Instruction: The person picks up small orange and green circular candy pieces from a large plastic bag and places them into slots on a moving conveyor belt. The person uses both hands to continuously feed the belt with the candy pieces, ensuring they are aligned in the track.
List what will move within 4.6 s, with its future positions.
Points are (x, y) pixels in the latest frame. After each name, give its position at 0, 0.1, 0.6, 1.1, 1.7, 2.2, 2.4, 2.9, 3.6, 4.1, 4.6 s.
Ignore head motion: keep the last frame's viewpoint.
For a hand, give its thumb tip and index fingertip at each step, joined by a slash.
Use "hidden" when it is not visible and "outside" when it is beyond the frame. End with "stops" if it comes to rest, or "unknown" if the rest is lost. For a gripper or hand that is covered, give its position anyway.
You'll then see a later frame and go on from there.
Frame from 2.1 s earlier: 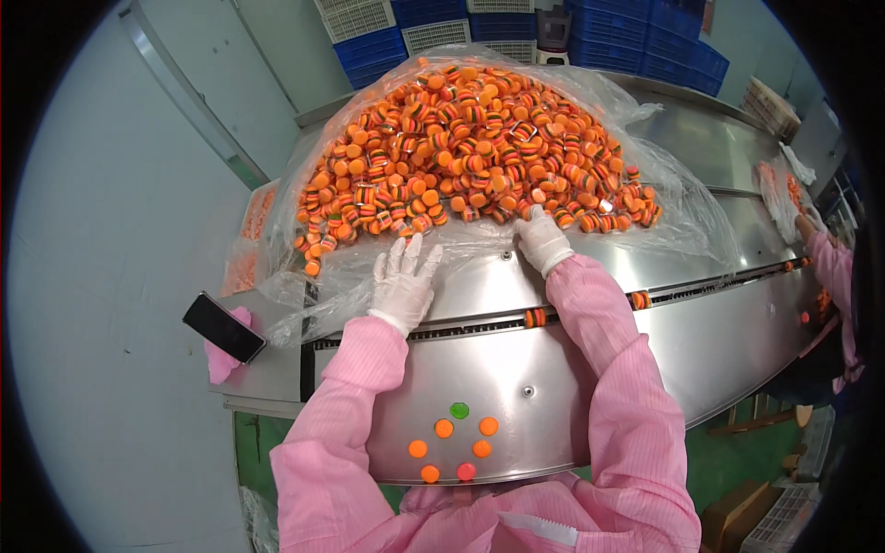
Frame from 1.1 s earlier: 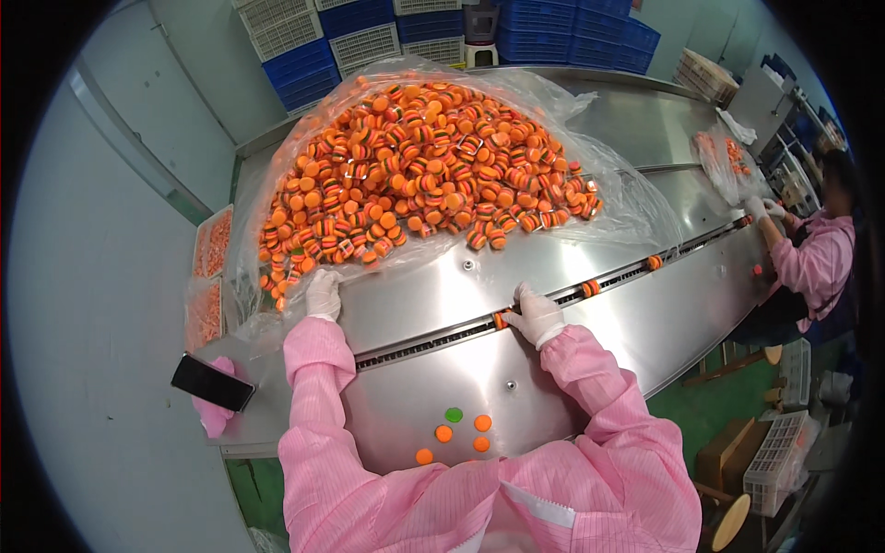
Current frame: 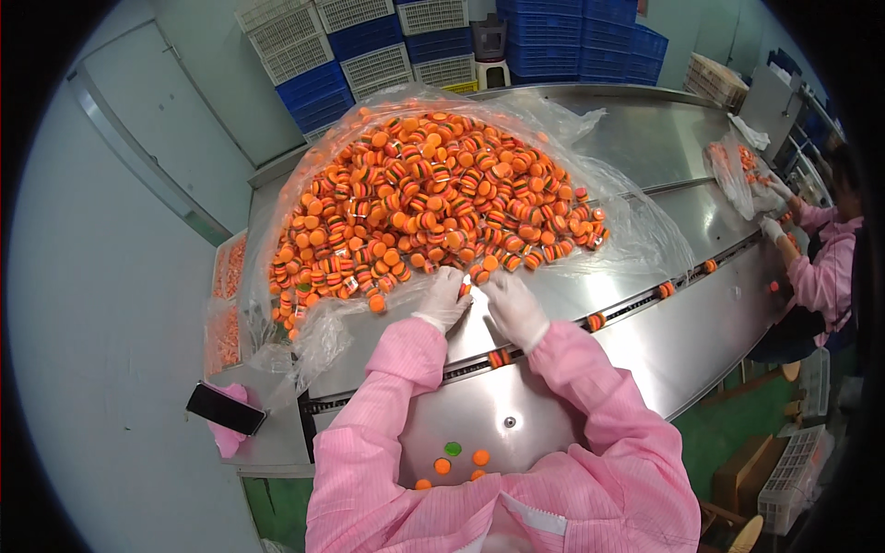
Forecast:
orange burger-shaped candy: (465, 289) (459, 299) (454, 374) (614, 324) (614, 324) (614, 324) (614, 324) (614, 324) (614, 324) hidden hidden
orange burger-shaped candy: hidden hidden (478, 277) (456, 372) (507, 355) (507, 355) (507, 355) (507, 355) (507, 355) hidden hidden
orange burger-shaped candy: (376, 303) (376, 303) (376, 303) (390, 304) (458, 371) (504, 358) (521, 353) (521, 353) (521, 353) hidden hidden
orange burger-shaped candy: hidden hidden hidden hidden (489, 283) (461, 379) (461, 379) (461, 379) (461, 379) hidden hidden
orange burger-shaped candy: hidden hidden hidden hidden hidden (392, 272) (404, 307) (436, 380) hidden hidden hidden
orange burger-shaped candy: hidden hidden hidden hidden hidden hidden (458, 228) (488, 299) (425, 381) stops
bunch of orange candies: hidden hidden hidden hidden hidden hidden hidden hidden hidden (411, 191) (419, 208)
left hand: (469, 293)/(463, 280) (459, 311)/(453, 299) (441, 385)/(442, 372) (391, 308)/(389, 301) (437, 369)/(443, 358) (402, 290)/(400, 280) (407, 309)/(404, 295) (430, 388)/(427, 380) (336, 235)/(331, 222) (404, 189)/(380, 160) (420, 210)/(400, 182)
right hand: (489, 304)/(486, 290) (480, 283)/(480, 270) (478, 283)/(482, 270) (464, 382)/(461, 376) (489, 282)/(495, 270) (457, 317)/(447, 303) (462, 249)/(456, 237) (488, 302)/(475, 290) (426, 354)/(438, 340) (409, 170)/(414, 141) (418, 185)/(419, 163)

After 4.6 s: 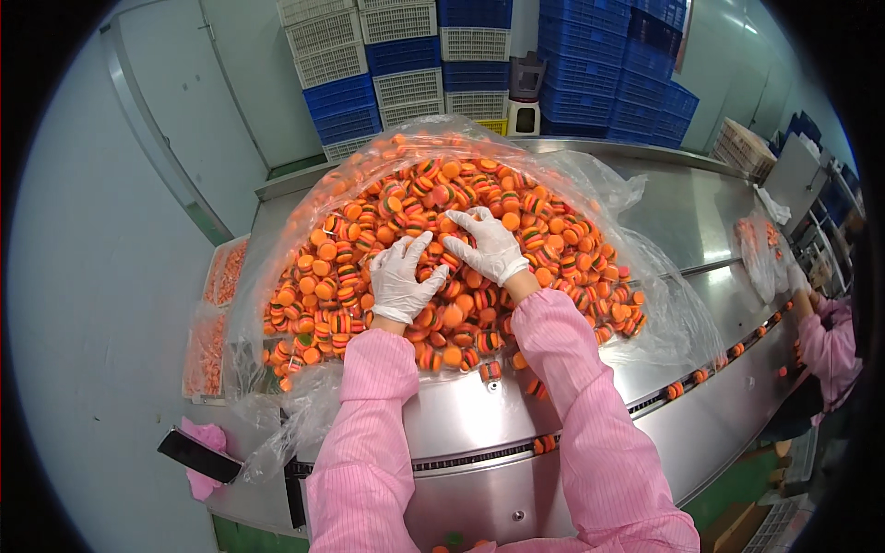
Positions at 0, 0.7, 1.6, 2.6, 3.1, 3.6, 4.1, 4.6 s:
bunch of orange candies: (445, 270) (444, 329) hidden hidden hidden hidden hidden hidden
orange burger-shaped candy: hidden hidden (566, 511) (754, 443) (754, 443) (754, 443) (754, 443) hidden
orange burger-shaped candy: hidden hidden (561, 409) (594, 432) (643, 472) (732, 478) stops
orange burger-shaped candy: hidden hidden hidden (507, 424) (495, 454) (515, 444) (576, 425) (576, 425)
orange burger-shaped candy: hidden hidden (539, 410) (539, 410) (539, 410) (549, 401) (515, 447) hidden
left hand: (446, 271)/(427, 234) (433, 321)/(424, 286) (440, 430)/(453, 417) (487, 443)/(490, 432) (493, 458)/(496, 447) (495, 456)/(508, 437) (460, 463)/(468, 455) (423, 427)/(416, 409)
right hand: (448, 243)/(451, 215) (445, 299)/(450, 270) (529, 445)/(547, 426) (583, 407)/(575, 399) (592, 436)/(599, 422) (547, 403)/(549, 393) (524, 436)/(525, 422) (499, 416)/(505, 393)

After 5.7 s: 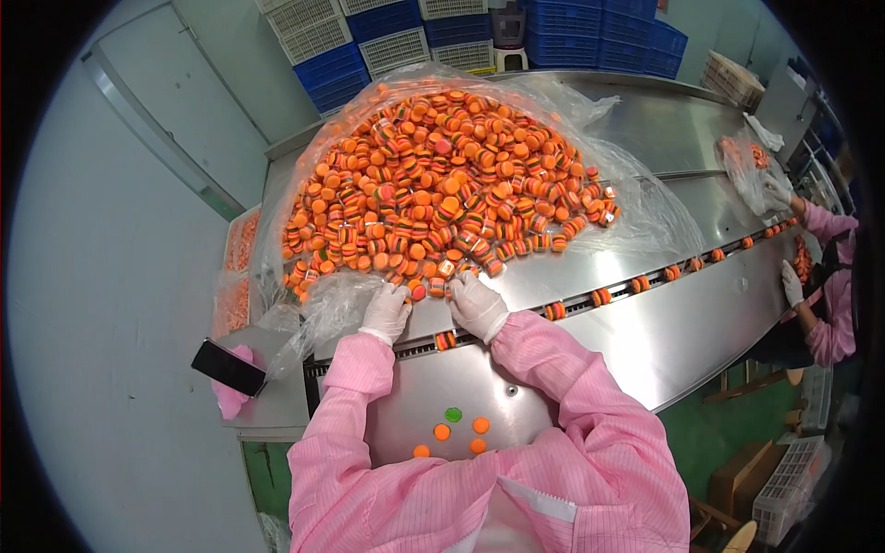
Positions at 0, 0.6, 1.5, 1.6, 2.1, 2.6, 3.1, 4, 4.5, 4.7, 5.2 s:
orange burger-shaped candy: (408, 297) (427, 344) (548, 311) (548, 311) (548, 311) hidden hidden hidden hidden hidden hidden
orange burger-shaped candy: hidden hidden (440, 329) (438, 346) (495, 327) (495, 327) (495, 327) hidden hidden hidden hidden
orange burger-shaped candy: hidden hidden (465, 334) (470, 334) (533, 318) (595, 300) (595, 300) hidden hidden hidden hidden
orange burger-shaped candy: hidden hidden hidden hidden (437, 251) (426, 343) (625, 292) (625, 292) (625, 292) (625, 292) hidden
orange burger-shaped candy: hidden hidden hidden hidden (489, 262) (461, 336) (535, 318) (659, 280) (659, 280) (659, 280) hidden
orange burger-shaped candy: hidden hidden hidden hidden hidden hidden hidden hidden (492, 267) (503, 270) (492, 317)
left hand: (406, 308)/(409, 294) (422, 352)/(419, 336) (442, 335)/(436, 323) (437, 352)/(435, 343) (451, 269)/(446, 261) (431, 347)/(415, 334) (466, 277)/(460, 261) (431, 355)/(437, 342) (413, 290)/(409, 274) (419, 295)/(412, 278) (418, 301)/(415, 284)
right hand: (453, 300)/(456, 291) (472, 333)/(480, 322) (467, 327)/(467, 319) (472, 327)/(474, 315) (486, 277)/(490, 266) (458, 331)/(461, 323) (497, 272)/(496, 263) (487, 290)/(480, 280) (493, 271)/(496, 255) (499, 279)/(498, 257) (504, 296)/(485, 310)

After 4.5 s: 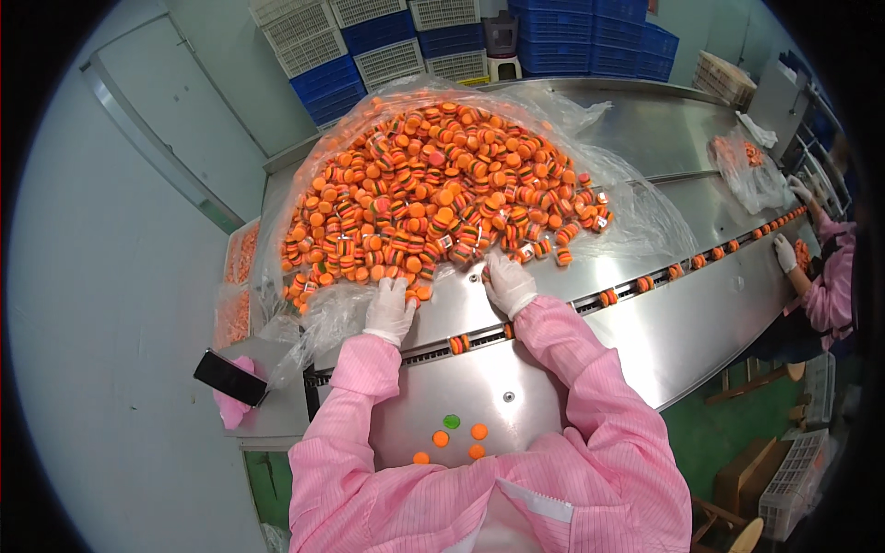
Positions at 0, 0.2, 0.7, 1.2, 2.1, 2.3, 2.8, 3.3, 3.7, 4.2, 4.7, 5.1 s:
orange burger-shaped candy: (487, 274) (498, 277) (487, 323) (496, 332) (502, 325) (501, 389) (506, 364) (513, 328) (525, 323) (648, 286) stops
orange burger-shaped candy: (411, 297) (415, 297) (415, 305) (427, 291) (435, 297) (441, 298) (450, 305) (445, 345) (445, 345) (445, 345) (445, 345) hidden
orange burger-shaped candy: hidden hidden hidden hidden hidden hidden hidden hidden (398, 275) (422, 355) (438, 349) (438, 349)
orange burger-shaped candy: hidden hidden hidden hidden hidden hidden hidden hidden hidden hidden (412, 265) (420, 340)
left hand: (410, 299)/(406, 283) (416, 304)/(409, 287) (415, 310)/(412, 293) (420, 298)/(427, 286) (442, 307)/(438, 293) (443, 301)/(443, 295) (439, 304)/(444, 298) (414, 313)/(408, 301) (391, 290)/(400, 279) (413, 356)/(422, 346) (421, 289)/(419, 275) (417, 340)/(424, 335)
right hand: (489, 278)/(491, 262) (494, 286)/(493, 264) (499, 302)/(481, 317) (506, 322)/(492, 322) (511, 303)/(507, 305) (524, 310)/(520, 305) (479, 402)/(475, 395) (517, 338)/(514, 329) (525, 336)/(523, 327) (565, 261)/(562, 252) (510, 336)/(505, 331) (523, 258)/(521, 247)

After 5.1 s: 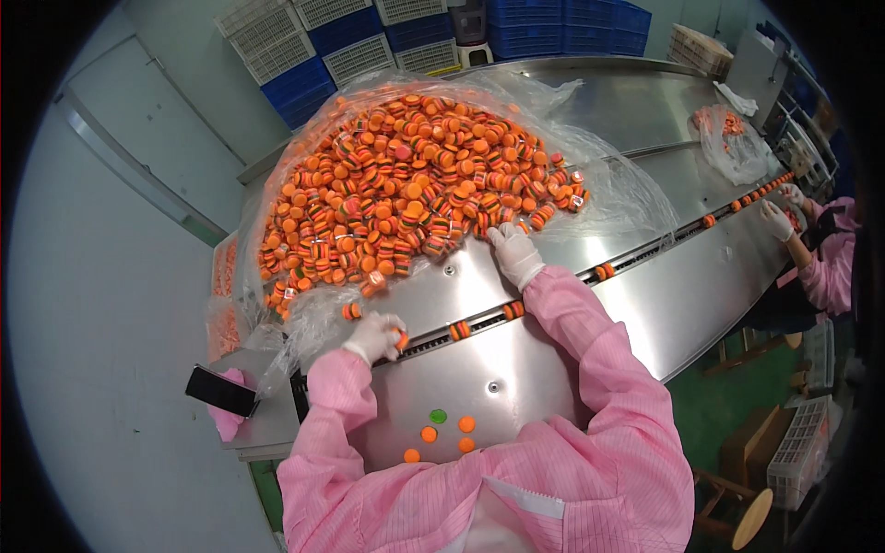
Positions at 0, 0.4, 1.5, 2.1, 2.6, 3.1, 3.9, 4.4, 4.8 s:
orange burger-shaped candy: hidden (351, 310) (354, 315) (399, 351) (399, 351) (399, 351) hidden hidden hidden
orange burger-shaped candy: hidden hidden hidden (427, 240) (413, 345) (443, 336) (443, 336) (443, 336) hidden
orange burger-shaped candy: hidden hidden hidden hidden hidden (396, 354) (417, 347) stops
orange burger-shaped candy: hidden hidden hidden hidden hidden (375, 302) (383, 356) (409, 346) (429, 341)
left hand: (398, 338)/(404, 333) (387, 331)/(380, 325) (348, 319)/(355, 306) (378, 302)/(364, 287) (378, 300)/(373, 288) (393, 363)/(392, 353) (387, 361)/(381, 347) (403, 359)/(407, 353) (424, 362)/(428, 350)
right hand: (497, 246)/(494, 235) (496, 266)/(494, 260) (459, 339)/(452, 333) (436, 249)/(433, 240) (412, 341)/(412, 336) (484, 252)/(492, 236) (434, 306)/(438, 290) (460, 274)/(457, 268) (460, 329)/(459, 323)

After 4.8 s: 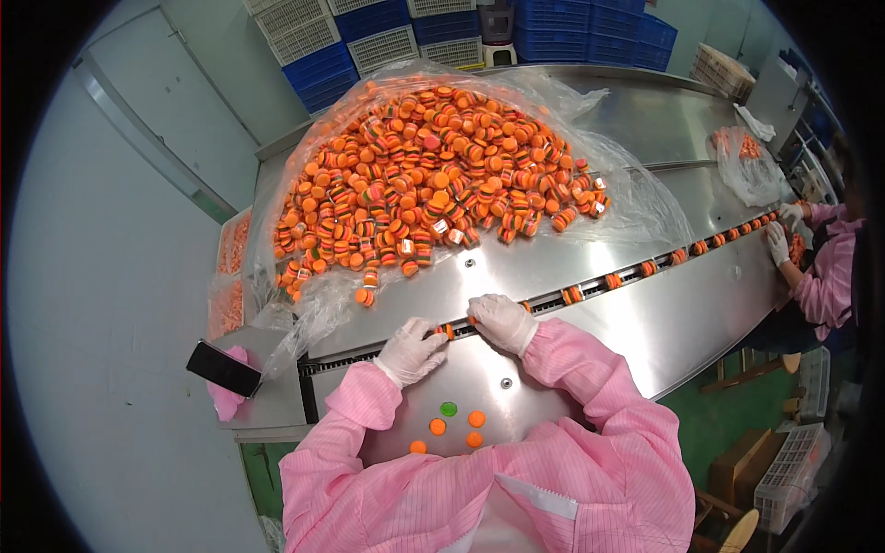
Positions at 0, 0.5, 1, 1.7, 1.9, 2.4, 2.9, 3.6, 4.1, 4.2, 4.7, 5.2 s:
orange burger-shaped candy: (444, 332) (462, 325) (462, 325) hidden hidden hidden hidden hidden hidden hidden hidden hidden
orange burger-shaped candy: (365, 296) (385, 306) (409, 343) (483, 324) (483, 324) hidden hidden hidden hidden hidden hidden hidden
orange burger-shaped candy: hidden hidden (371, 278) (396, 325) (407, 341) (433, 334) (433, 334) (433, 334) hidden hidden hidden hidden
orange burger-shaped candy: hidden hidden hidden (456, 244) (452, 237) (499, 316) hidden hidden hidden hidden hidden hidden
orange burger-shaped candy: hidden hidden hidden hidden hidden (406, 252) (411, 343) (501, 318) (501, 318) (501, 318) (501, 318) hidden
orange burger-shaped candy: hidden hidden hidden hidden hidden hidden (510, 256) (550, 302) (550, 302) (550, 302) hidden hidden
orange burger-shaped candy: hidden hidden hidden hidden hidden hidden hidden (413, 281) (400, 345) (403, 344) (446, 330) (446, 330)
orange burger-shaped candy: hidden hidden hidden hidden hidden hidden hidden hidden (538, 220) (542, 221) (538, 272) hidden
left hand: (438, 352)/(443, 341) (388, 310)/(387, 301) (404, 335)/(396, 328) (406, 330)/(401, 319) (407, 354)/(406, 344) (418, 279)/(414, 263) (410, 354)/(408, 349) (415, 289)/(414, 273) (398, 340)/(391, 335) (401, 329)/(392, 319) (384, 278)/(378, 264) (388, 293)/(389, 279)
right hand: (476, 323)/(476, 317) (469, 245)/(469, 236) (492, 244)/(494, 235) (459, 263)/(451, 254) (459, 253)/(455, 246) (511, 304)/(515, 299) (509, 259)/(512, 248) (537, 240)/(540, 230) (535, 235)/(543, 224) (537, 237)/(542, 224) (536, 275)/(525, 265) (516, 243)/(520, 226)

